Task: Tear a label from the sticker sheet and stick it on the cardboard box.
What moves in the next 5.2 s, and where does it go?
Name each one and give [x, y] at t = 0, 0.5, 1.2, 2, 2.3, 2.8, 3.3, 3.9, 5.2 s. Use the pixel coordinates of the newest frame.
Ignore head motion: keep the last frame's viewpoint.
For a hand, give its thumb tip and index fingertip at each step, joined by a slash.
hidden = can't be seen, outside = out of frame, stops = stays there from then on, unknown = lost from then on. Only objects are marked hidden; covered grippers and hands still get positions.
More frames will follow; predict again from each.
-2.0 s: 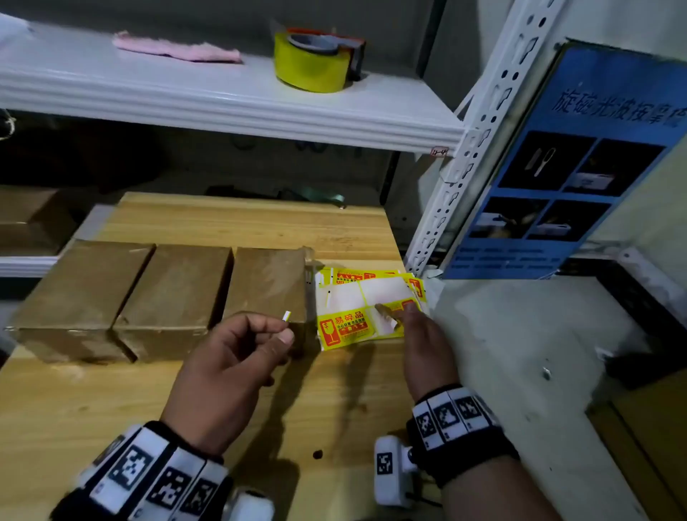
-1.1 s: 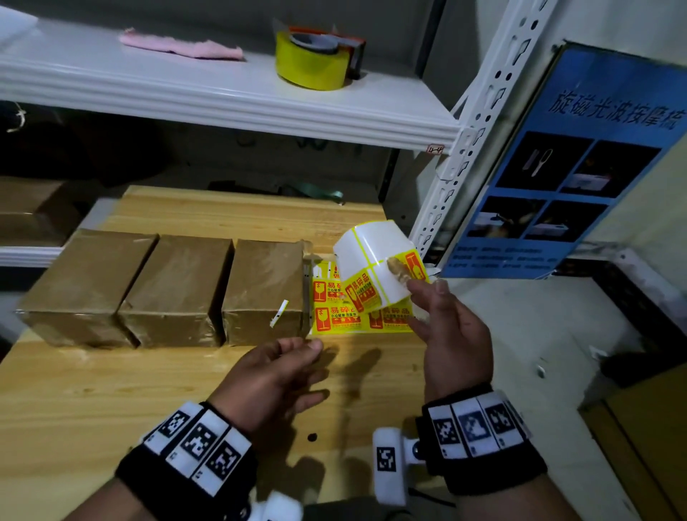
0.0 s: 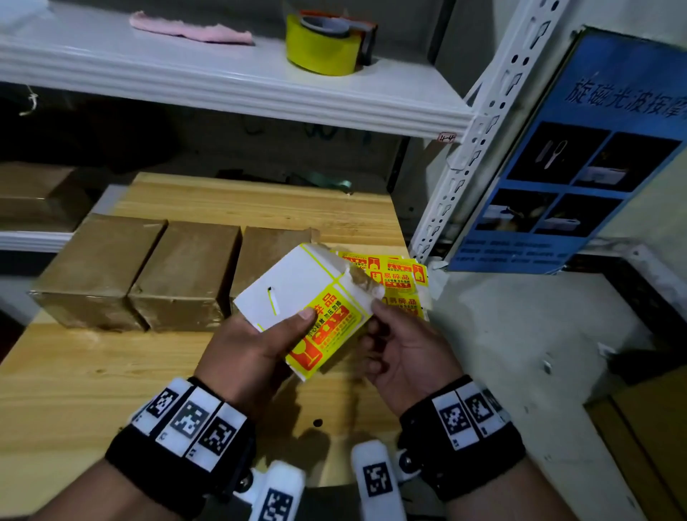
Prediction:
mostly used white and yellow sticker sheet: [317, 299] [333, 290] [350, 296] [331, 303] [366, 285] [390, 305] [364, 305] [359, 294] [359, 294]
yellow and red fragile label: [325, 330] [331, 327] [325, 329] [308, 340] [307, 314] [276, 287] [244, 226] [256, 250] [280, 310]
small brown cardboard box: [265, 256] [265, 256] [265, 256] [265, 256] [265, 256] [265, 256] [265, 256] [268, 273] [272, 341]
left hand: [314, 314]/[311, 285] [338, 303]/[321, 310] [300, 311]/[303, 323] [308, 319]/[289, 340] [293, 307]/[276, 323] [260, 282]/[250, 295] [232, 248]/[230, 238] [241, 260]/[239, 261] [243, 338]/[263, 319]
right hand: [370, 304]/[373, 311] [370, 305]/[368, 304] [389, 298]/[381, 289] [376, 300]/[379, 304] [414, 293]/[411, 289] [413, 311]/[408, 315] [362, 316]/[358, 336] [333, 273]/[306, 275] [327, 304]/[322, 320]

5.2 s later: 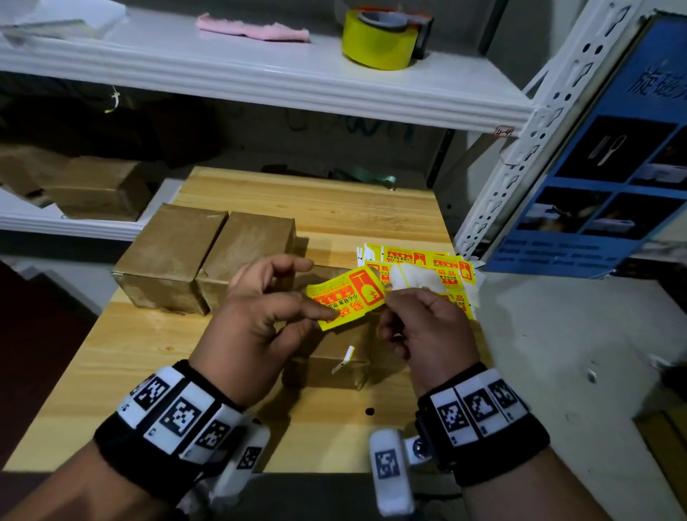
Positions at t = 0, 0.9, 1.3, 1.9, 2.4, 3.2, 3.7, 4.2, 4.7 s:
yellow and red fragile label: [346, 298] [337, 309] [335, 309] [332, 313] stops
left hand: [315, 322]/[332, 305] [313, 323]/[294, 314] [321, 329]/[315, 321] [323, 332]/[317, 327] [319, 335]/[312, 289] [322, 331]/[316, 279] [325, 335]/[316, 280] [323, 340]/[319, 302] [323, 340]/[309, 340]
right hand: [386, 295]/[385, 310] [367, 281]/[366, 294] [356, 278]/[355, 291] [352, 279]/[369, 277] [341, 312]/[337, 297] [332, 337]/[338, 282] [340, 316]/[336, 283] [349, 315]/[349, 315] [342, 356]/[357, 348]

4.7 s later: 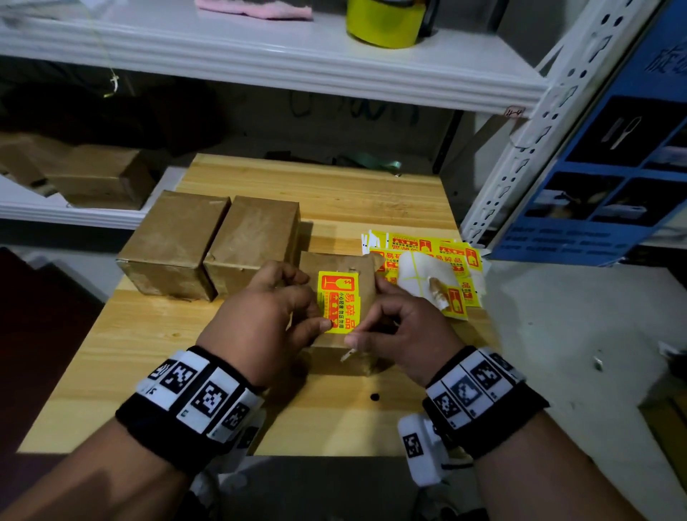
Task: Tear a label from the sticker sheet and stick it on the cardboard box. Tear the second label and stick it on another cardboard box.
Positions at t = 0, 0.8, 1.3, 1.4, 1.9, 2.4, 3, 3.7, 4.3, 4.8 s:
mostly used white and yellow sticker sheet: [429, 281] [429, 281] [464, 280] [461, 281] [458, 328] [474, 339] stops
yellow and red fragile label: [338, 302] [333, 260] [324, 242] stops
small brown cardboard box: [338, 315] [355, 277] [388, 252] stops
yellow sheet of fragile stickers: [424, 266] [424, 266] [435, 261] [434, 261] [420, 271] [437, 272] [421, 272] [415, 230] [345, 280] [345, 293]
yellow and red fragile label: hidden hidden hidden hidden hidden hidden hidden [408, 206] [307, 270] [308, 316]
left hand: [328, 325]/[314, 326] [361, 301]/[345, 279] [442, 312]/[431, 282] [441, 315]/[440, 270] [430, 342]/[433, 302] [448, 283]/[435, 272] [409, 275]/[389, 262] [397, 256]/[376, 219] [326, 296]/[283, 259] [300, 293]/[300, 267]
right hand: [346, 341]/[362, 334] [442, 270]/[444, 269] [497, 283]/[495, 283] [501, 286]/[497, 286] [498, 291]/[490, 298] [511, 285]/[501, 291] [541, 265]/[492, 276] [502, 264]/[498, 271] [386, 271]/[393, 272] [373, 278]/[384, 281]

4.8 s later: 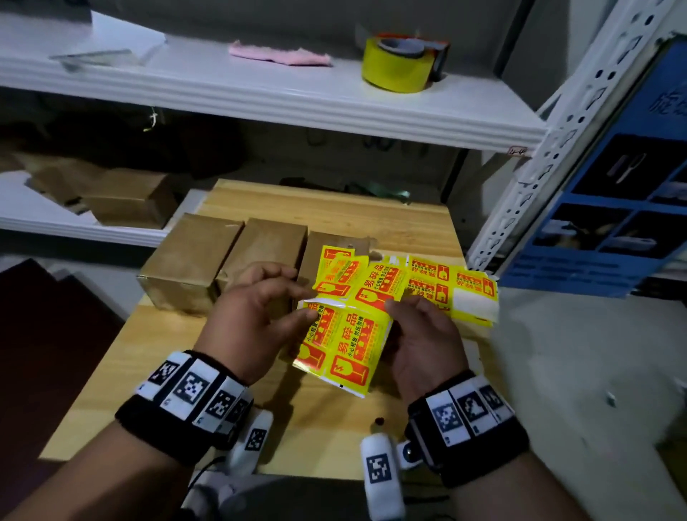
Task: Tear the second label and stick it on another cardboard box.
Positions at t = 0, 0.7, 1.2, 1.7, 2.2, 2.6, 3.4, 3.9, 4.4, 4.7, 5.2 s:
yellow sheet of fragile stickers: [354, 317] [365, 336] [382, 340] [404, 319] [425, 324] [430, 332] [430, 340] stops
yellow and red fragile label: [319, 338] [332, 354] [348, 361] [369, 334] [377, 349] [380, 355] [328, 324] [326, 332] [307, 302] [280, 286] [290, 292]
thin white paper strip: hidden hidden hidden hidden hidden hidden [328, 341] [341, 350] [358, 328] [376, 333] hidden
left hand: [312, 316]/[313, 292] [336, 324]/[328, 321] [354, 341]/[342, 334] [351, 352]/[346, 341] [351, 362]/[347, 350] [350, 371]/[339, 363] [321, 328]/[306, 311] [323, 326]/[306, 311] [298, 300]/[283, 292] [268, 298]/[265, 282] [276, 307]/[274, 289]
right hand: [381, 304]/[391, 308] [395, 302]/[401, 306] [383, 317]/[388, 303] [407, 307]/[411, 302] [433, 311]/[437, 309] [436, 314]/[442, 316] [444, 304]/[486, 303] [372, 332]/[381, 344] [391, 324]/[397, 336] [404, 322]/[414, 348] [415, 321]/[418, 348]

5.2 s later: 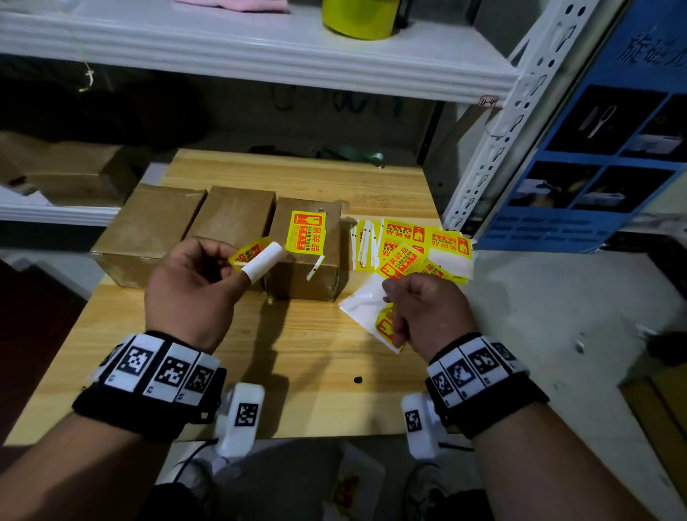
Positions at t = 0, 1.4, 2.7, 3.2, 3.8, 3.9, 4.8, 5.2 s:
small brown cardboard box: [234, 220] [234, 220] [234, 220] [234, 220] [229, 227] [231, 237] [241, 342] [241, 342]
yellow and red fragile label: [257, 258] [270, 265] [294, 289] [282, 291] [323, 286] [329, 287] [275, 326] [237, 329]
left hand: [243, 273]/[239, 255] [253, 278]/[252, 263] [288, 294]/[270, 277] [267, 279]/[247, 278] [269, 261]/[251, 249] [270, 269]/[255, 262] [197, 307]/[222, 317] [201, 335]/[190, 323]
right hand: [388, 280]/[391, 306] [384, 298]/[390, 299] [332, 258]/[317, 308] [307, 295]/[307, 315] [337, 289]/[324, 298] [346, 290]/[330, 294] [275, 324]/[287, 327] [259, 319]/[244, 284]

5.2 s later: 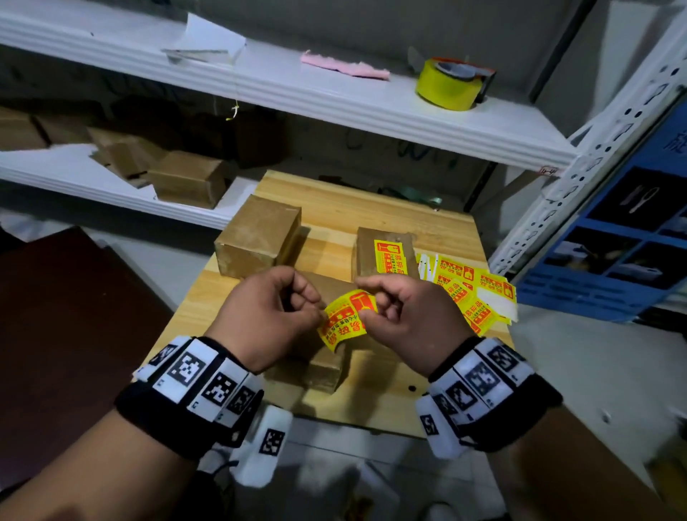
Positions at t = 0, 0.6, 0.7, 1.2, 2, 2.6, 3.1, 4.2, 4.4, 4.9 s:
small brown cardboard box: [320, 338] [320, 338] [320, 338] [320, 338] [320, 338] [320, 338] [320, 338] [323, 327] [320, 317] [320, 268]
yellow and red fragile label: [347, 317] [316, 309] [317, 309] [312, 319] [313, 318] [311, 318] [313, 318] [310, 317] [316, 306] [323, 252]
left hand: [322, 316]/[315, 305] [294, 314]/[271, 289] [294, 314]/[275, 290] [293, 328]/[282, 311] [293, 330]/[276, 318] [292, 331]/[278, 322] [295, 330]/[278, 322] [323, 348]/[322, 310] [331, 371]/[337, 314] [339, 297]/[346, 263]
right hand: [362, 313]/[354, 284] [324, 287]/[336, 281] [324, 289]/[336, 280] [316, 300]/[333, 285] [311, 284]/[332, 280] [307, 341]/[327, 284] [328, 284]/[328, 265] [379, 286]/[382, 283] [381, 289]/[384, 276] [379, 303]/[388, 270]

